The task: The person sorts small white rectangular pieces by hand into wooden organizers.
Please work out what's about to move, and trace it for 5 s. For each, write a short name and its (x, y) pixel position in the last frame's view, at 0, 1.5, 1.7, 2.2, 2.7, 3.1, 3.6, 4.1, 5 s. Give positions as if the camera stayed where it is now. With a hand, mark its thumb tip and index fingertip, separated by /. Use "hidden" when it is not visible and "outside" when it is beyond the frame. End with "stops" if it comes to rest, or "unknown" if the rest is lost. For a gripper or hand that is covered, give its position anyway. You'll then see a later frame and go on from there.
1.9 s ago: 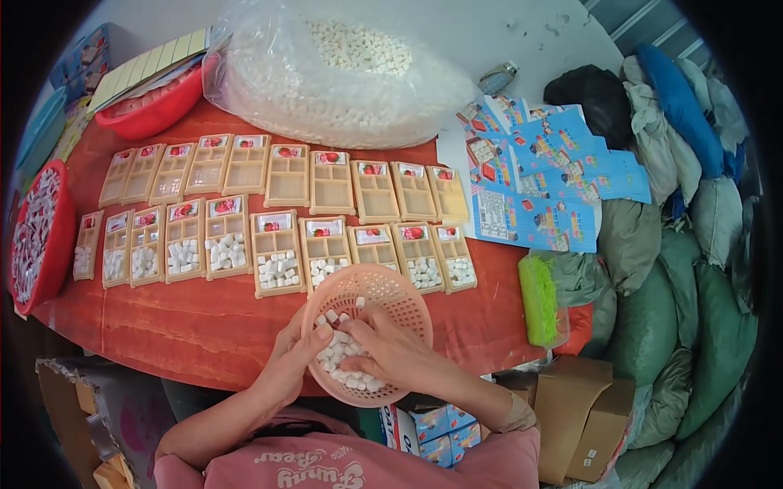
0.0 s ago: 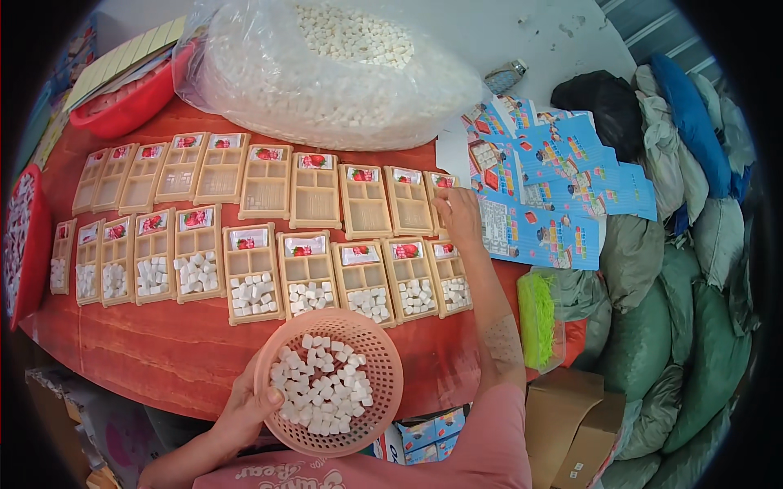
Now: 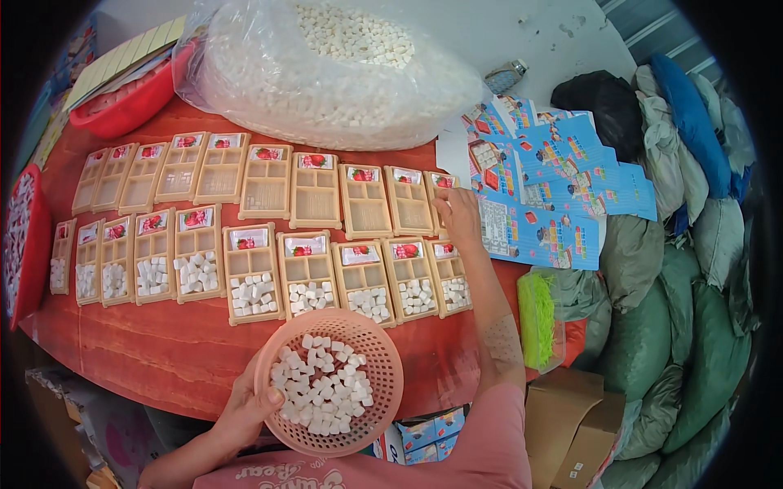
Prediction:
pink plastic colander basket: (329, 381) (328, 385) (332, 386) (330, 390) (330, 396) (327, 372) (326, 375) (332, 369) (324, 366)
left hand: (277, 394)/(280, 346) (281, 393)/(283, 351) (283, 395)/(287, 352) (279, 401)/(283, 353) (279, 407)/(284, 357) (286, 372)/(292, 326) (278, 372)/(287, 333) (288, 372)/(289, 328) (274, 369)/(277, 327)
right hand: (435, 200)/(443, 196) (466, 193)/(460, 193) (457, 205)/(456, 202) (459, 207)/(458, 202) (455, 208)/(454, 200) (362, 355)/(345, 333) (322, 417)/(315, 369) (311, 402)/(295, 377) (401, 205)/(407, 194)

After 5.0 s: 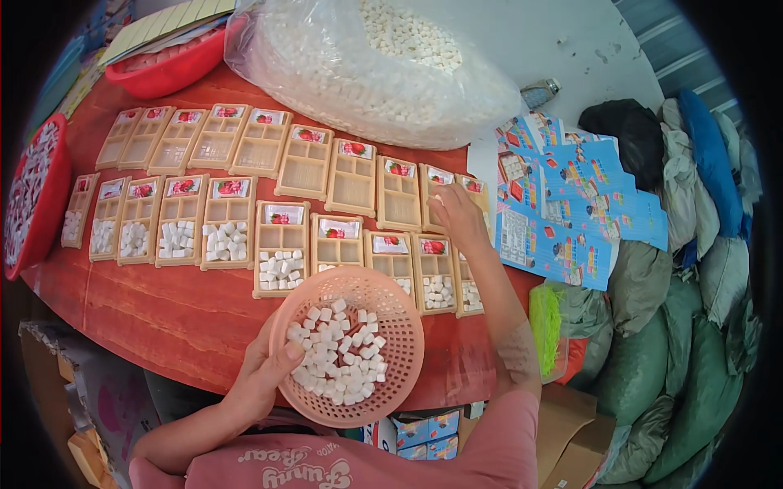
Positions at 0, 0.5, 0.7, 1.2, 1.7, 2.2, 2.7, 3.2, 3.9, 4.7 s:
pink plastic colander basket: (346, 346) hidden hidden hidden (339, 355) (344, 349) (339, 343) (331, 348) (327, 351) (317, 344)
right hand: (431, 202)/(437, 192) (431, 209)/(435, 198) (447, 199)/(445, 192) (451, 200)/(447, 195) (427, 253)/(421, 241) (325, 384)/(332, 333) (330, 362)/(314, 340) (393, 195)/(397, 183) (406, 191)/(403, 184) (365, 291)/(359, 272)

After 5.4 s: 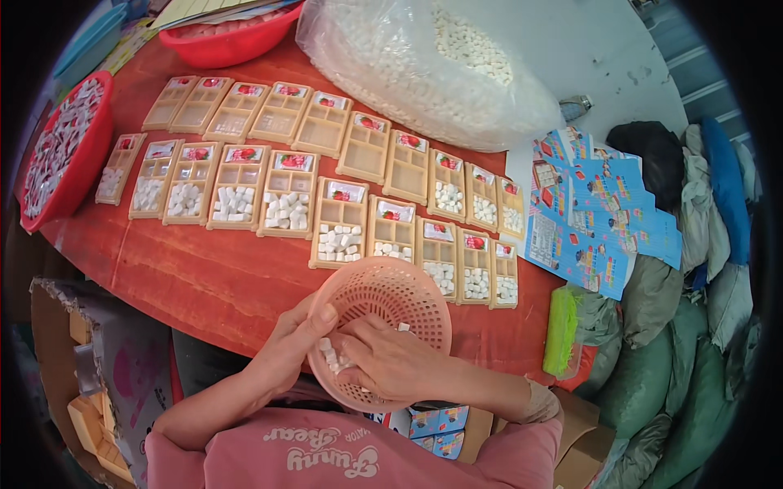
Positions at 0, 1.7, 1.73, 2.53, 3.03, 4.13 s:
pink plastic colander basket: (379, 333) (355, 316) (355, 316) (352, 322) stops
left hand: (328, 307)/(344, 286) (313, 313)/(318, 280) unknown
right hand: (345, 378)/(341, 345) (399, 174)/(402, 160) (398, 175)/(402, 161) (436, 158)/(429, 151) (438, 182)/(438, 177) (422, 169)/(416, 161)

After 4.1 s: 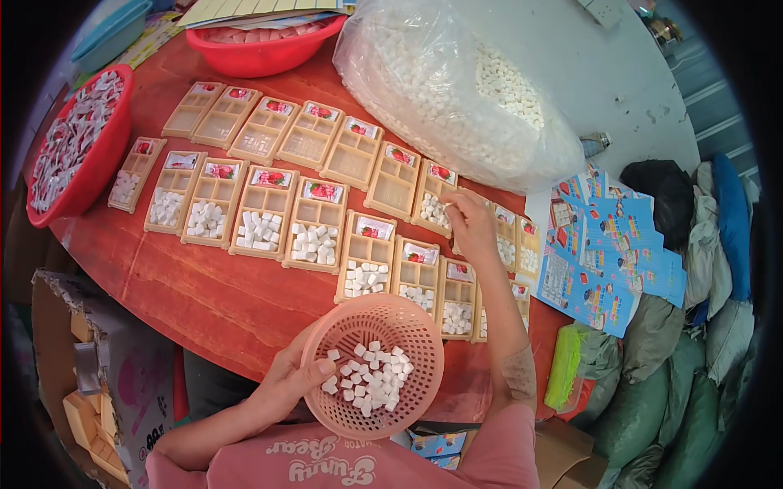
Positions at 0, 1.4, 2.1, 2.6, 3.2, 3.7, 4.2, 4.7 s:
pink plastic colander basket: (373, 366) (378, 347) (367, 342) (360, 338) (354, 335) (348, 332) (361, 347) (344, 325)
few small white pieces: hidden hidden (394, 307) (421, 254) (441, 214) hidden hidden hidden
left hand: (334, 363)/(337, 321) (338, 341)/(340, 299) unknown
right hand: (447, 207)/(443, 199) (382, 347)/(382, 336) (405, 293)/(401, 291) (445, 202)/(446, 201) (452, 202)/(453, 203) (367, 337)/(363, 308) (332, 382)/(333, 355) (345, 320)/(331, 302)

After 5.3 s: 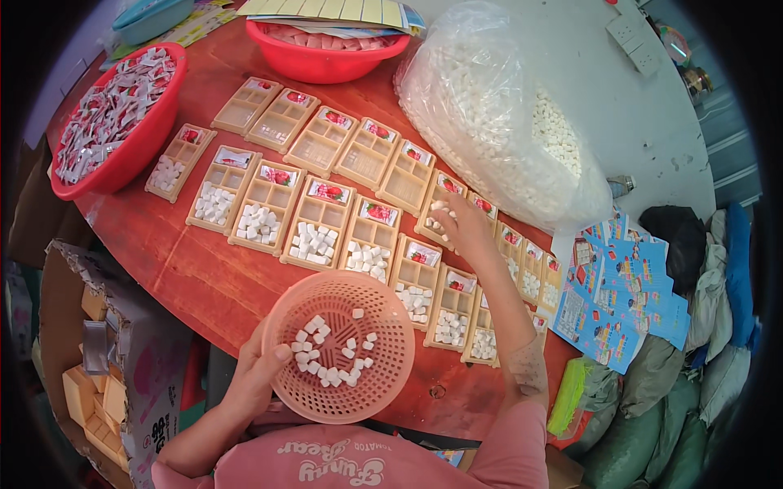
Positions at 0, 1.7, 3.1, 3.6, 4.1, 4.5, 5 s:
pink plastic colander basket: (339, 346) (354, 341) (358, 339) (364, 316) (360, 315) (361, 308) (358, 316)
left hand: (285, 347)/(294, 311) (313, 336)/(319, 298) (311, 333)/(318, 299) (323, 325)/(324, 275) (316, 320)/(318, 261) (323, 320)/(312, 260) (309, 323)/(307, 275)
right hand: (435, 211)/(441, 202) (389, 309)/(383, 295) (460, 219)/(460, 210) (367, 346)/(359, 320) (344, 355)/(336, 338) (340, 332)/(350, 308) (306, 345)/(306, 327)

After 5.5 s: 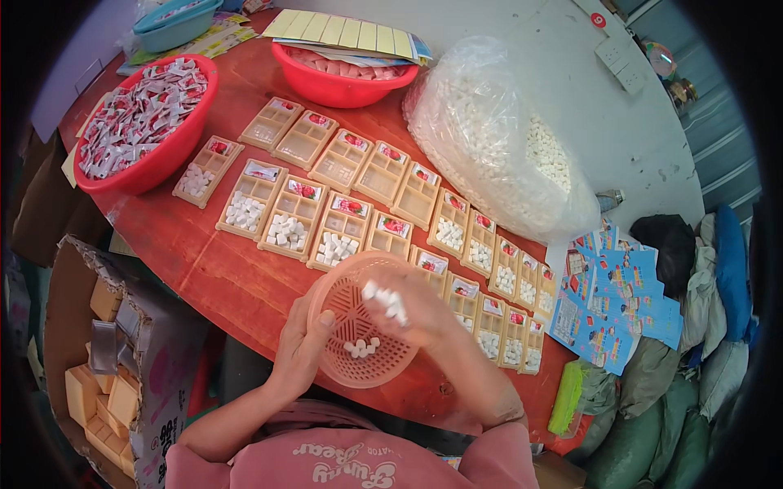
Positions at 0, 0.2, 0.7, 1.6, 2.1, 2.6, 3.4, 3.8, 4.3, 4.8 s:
pink plastic colander basket: (368, 319) (347, 323) (321, 315) (325, 303) (328, 317) (326, 316) (325, 325) (319, 323) (326, 323) (327, 323)
handful of small white pieces: (385, 301) (430, 209) (418, 202) stops
few small white pieces: (361, 347) (352, 349) (327, 337) (328, 333) (314, 352) (428, 201) hidden hidden hidden hidden
left hand: (328, 313)/(326, 286) (296, 319)/(302, 291) (267, 313)/(276, 285) (270, 298)/(277, 269) (265, 303)/(280, 284) (269, 306)/(281, 284) (260, 317)/(270, 296) (264, 317)/(271, 291) (277, 323)/(285, 297) (294, 330)/(292, 291)
right hand: (374, 268)/(366, 278) (426, 187)/(419, 197) (419, 183)/(422, 185) (346, 328)/(346, 309) (318, 352)/(312, 342) (423, 205)/(427, 196) (511, 155)/(516, 145) (522, 143)/(524, 145) (429, 99)/(422, 99) (259, 109)/(264, 109)

